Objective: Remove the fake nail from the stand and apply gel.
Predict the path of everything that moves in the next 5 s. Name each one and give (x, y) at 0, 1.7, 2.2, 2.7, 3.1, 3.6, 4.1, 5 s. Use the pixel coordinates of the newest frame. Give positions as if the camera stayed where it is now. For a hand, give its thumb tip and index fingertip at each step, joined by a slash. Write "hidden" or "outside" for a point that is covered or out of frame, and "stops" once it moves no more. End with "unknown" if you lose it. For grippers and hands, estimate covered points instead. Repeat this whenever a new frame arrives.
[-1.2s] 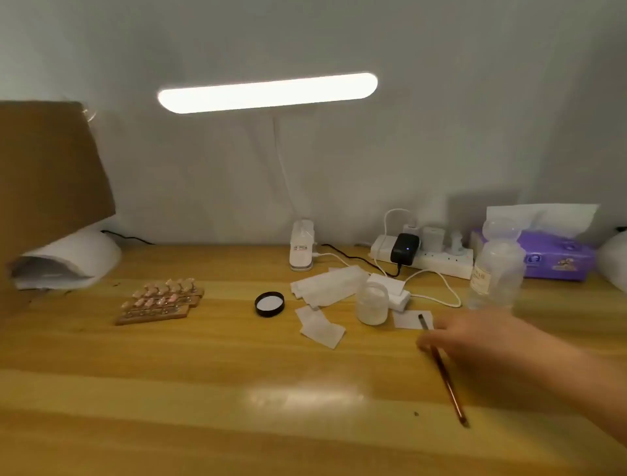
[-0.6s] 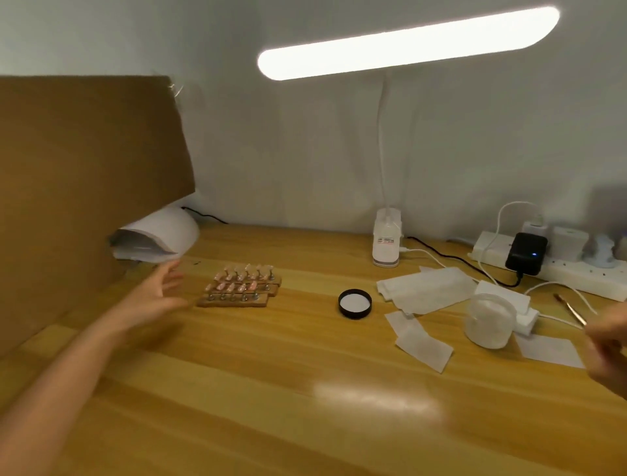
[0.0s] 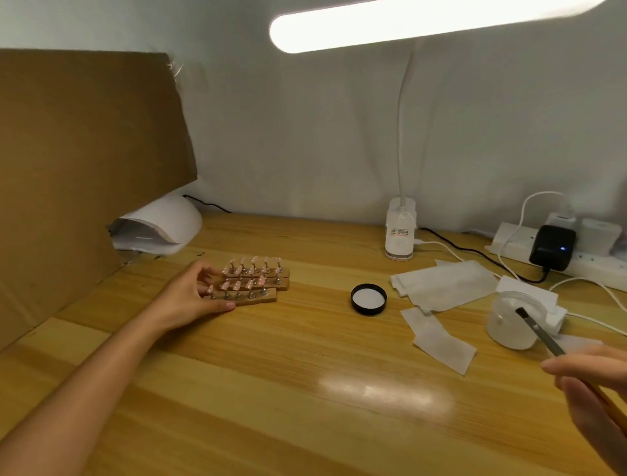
brown-handled nail brush: hidden hidden hidden hidden (589, 284) (571, 278) (625, 266) outside
wooden nail stand: hidden (478, 387) (478, 387) (478, 387) (485, 377) (492, 375) (497, 375) (511, 379)
pink fake nail on metal holder: hidden (438, 357) (438, 357) (438, 357) (441, 346) (442, 343) stops
pink fake nail on metal holder: hidden (460, 361) (460, 361) (460, 361) (466, 353) (471, 350) (476, 349) (487, 352)

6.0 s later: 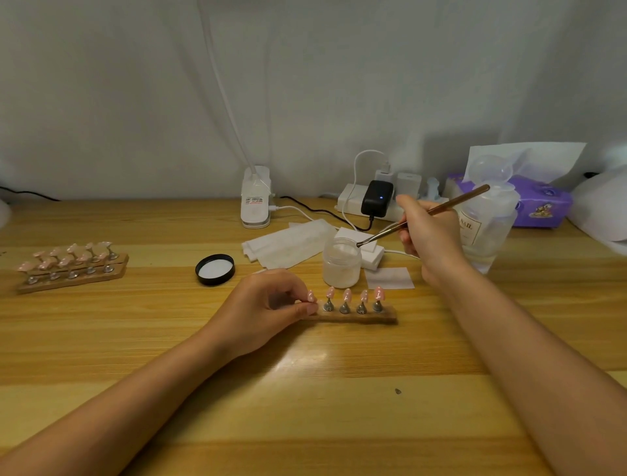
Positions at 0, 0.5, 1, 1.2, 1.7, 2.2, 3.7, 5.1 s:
brown-handled nail brush: (422, 216) (446, 186) (406, 318) (397, 319) (403, 321) (395, 324) (395, 329) (395, 319)
right hand: (396, 197)/(396, 216) (418, 145)/(398, 185) (359, 271)/(341, 303) (356, 272)/(334, 300) (362, 274)/(341, 317) (351, 279)/(333, 311) (345, 283)/(336, 312) (353, 276)/(333, 313)

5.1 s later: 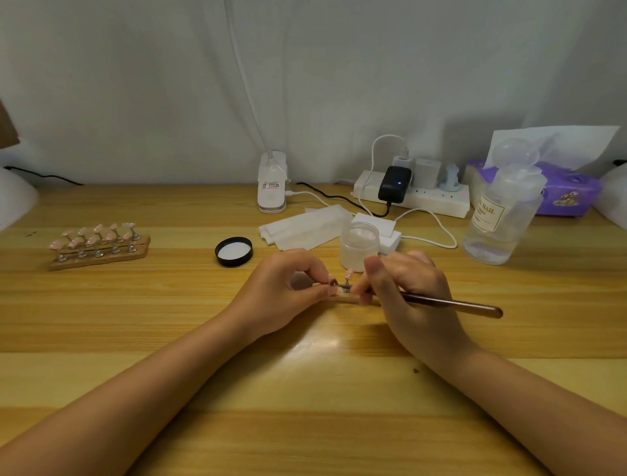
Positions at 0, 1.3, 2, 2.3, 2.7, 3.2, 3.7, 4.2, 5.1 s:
brown-handled nail brush: (416, 298) (420, 304) (414, 305) (413, 305) (432, 304) (395, 289) (393, 303) (399, 300) (392, 183)
pink fake nail on metal holder: (347, 279) (347, 279) (347, 279) (347, 279) (347, 279) (347, 279) (345, 278) (340, 272) (323, 251)
left hand: (336, 288)/(334, 285) (333, 284)/(331, 277) (333, 282)/(333, 273) (332, 281)/(338, 268) (334, 279)/(339, 270) (335, 288)/(336, 280) (339, 291)/(342, 258) (343, 283)/(345, 270) (325, 259)/(330, 250)
right hand: (376, 255)/(352, 293) (376, 255)/(351, 287) (367, 257)/(348, 282) (363, 259)/(351, 282) (381, 252)/(362, 286) (332, 283)/(348, 259) (339, 277)/(346, 268) (337, 281)/(348, 257) (345, 179)/(372, 203)

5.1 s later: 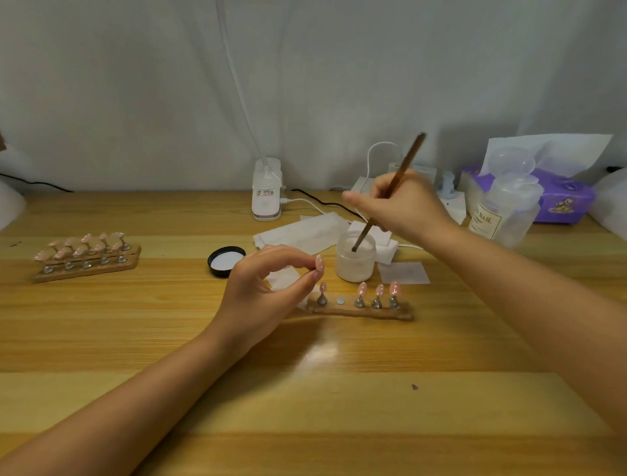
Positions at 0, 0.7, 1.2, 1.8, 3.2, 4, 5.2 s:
brown-handled nail brush: (389, 192) (464, 205) (431, 306) (424, 309) (444, 324) (416, 323) (423, 321)
pink fake nail on metal holder: (318, 265) (324, 266) (330, 270) (331, 271) (330, 277) (325, 273) (325, 278)
left hand: (321, 272)/(326, 261) (328, 274)/(333, 255) (326, 278)/(334, 256) (326, 279)/(336, 263) (330, 283)/(337, 272) (323, 272)/(337, 271) (319, 274)/(335, 285)
right hand: (341, 188)/(368, 212) (428, 168)/(416, 204) (387, 258)/(359, 276) (386, 261)/(355, 281) (398, 273)/(363, 310) (370, 270)/(348, 282) (389, 265)/(353, 290)

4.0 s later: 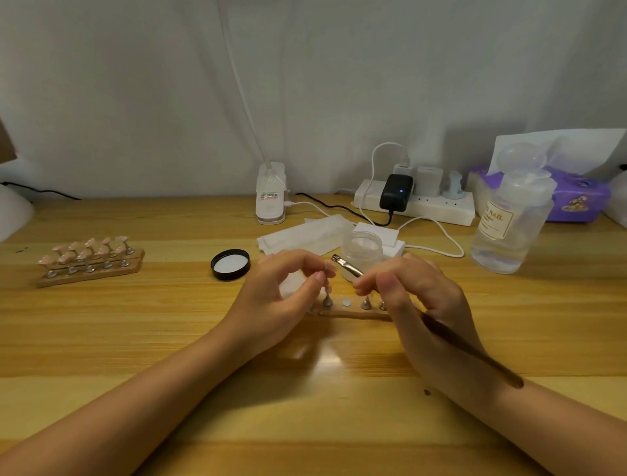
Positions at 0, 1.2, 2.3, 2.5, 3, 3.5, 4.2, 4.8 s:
brown-handled nail brush: (427, 321) (435, 319) (424, 317) (440, 320) (431, 316) (443, 317) (439, 314) (434, 319)
left hand: (328, 271)/(342, 270) (324, 273)/(340, 284) (325, 274)/(340, 286) (324, 274)/(340, 287) (326, 276)/(342, 285) (327, 268)/(339, 283) (324, 269)/(340, 275) (332, 273)/(344, 266)
right hand: (377, 266)/(354, 280) (397, 259)/(359, 287) (385, 266)/(350, 294) (397, 261)/(360, 296) (388, 261)/(354, 297) (406, 257)/(365, 297) (397, 260)/(358, 298) (397, 258)/(357, 283)

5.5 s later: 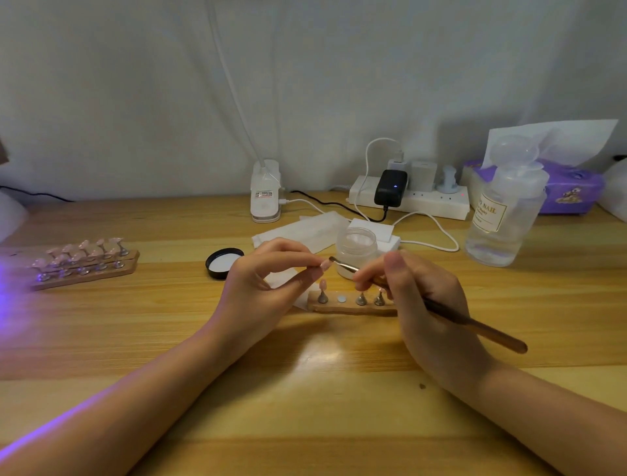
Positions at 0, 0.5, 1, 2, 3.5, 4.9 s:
brown-handled nail brush: (428, 304) (419, 317) (426, 298) (417, 316) (429, 309) (446, 275)
pink fake nail on metal holder: (324, 265) (324, 267) (324, 267) (322, 262) (323, 263) (337, 256)
left hand: (322, 269)/(332, 250) (323, 271)/(331, 249) (323, 271)/(332, 256) (321, 270)/(330, 248) (317, 266)/(332, 259) (341, 263)/(346, 254)
right hand: (386, 252)/(351, 280) (375, 259)/(339, 287) (379, 245)/(351, 277) (373, 263)/(341, 286) (382, 254)/(350, 285) (409, 224)/(385, 239)

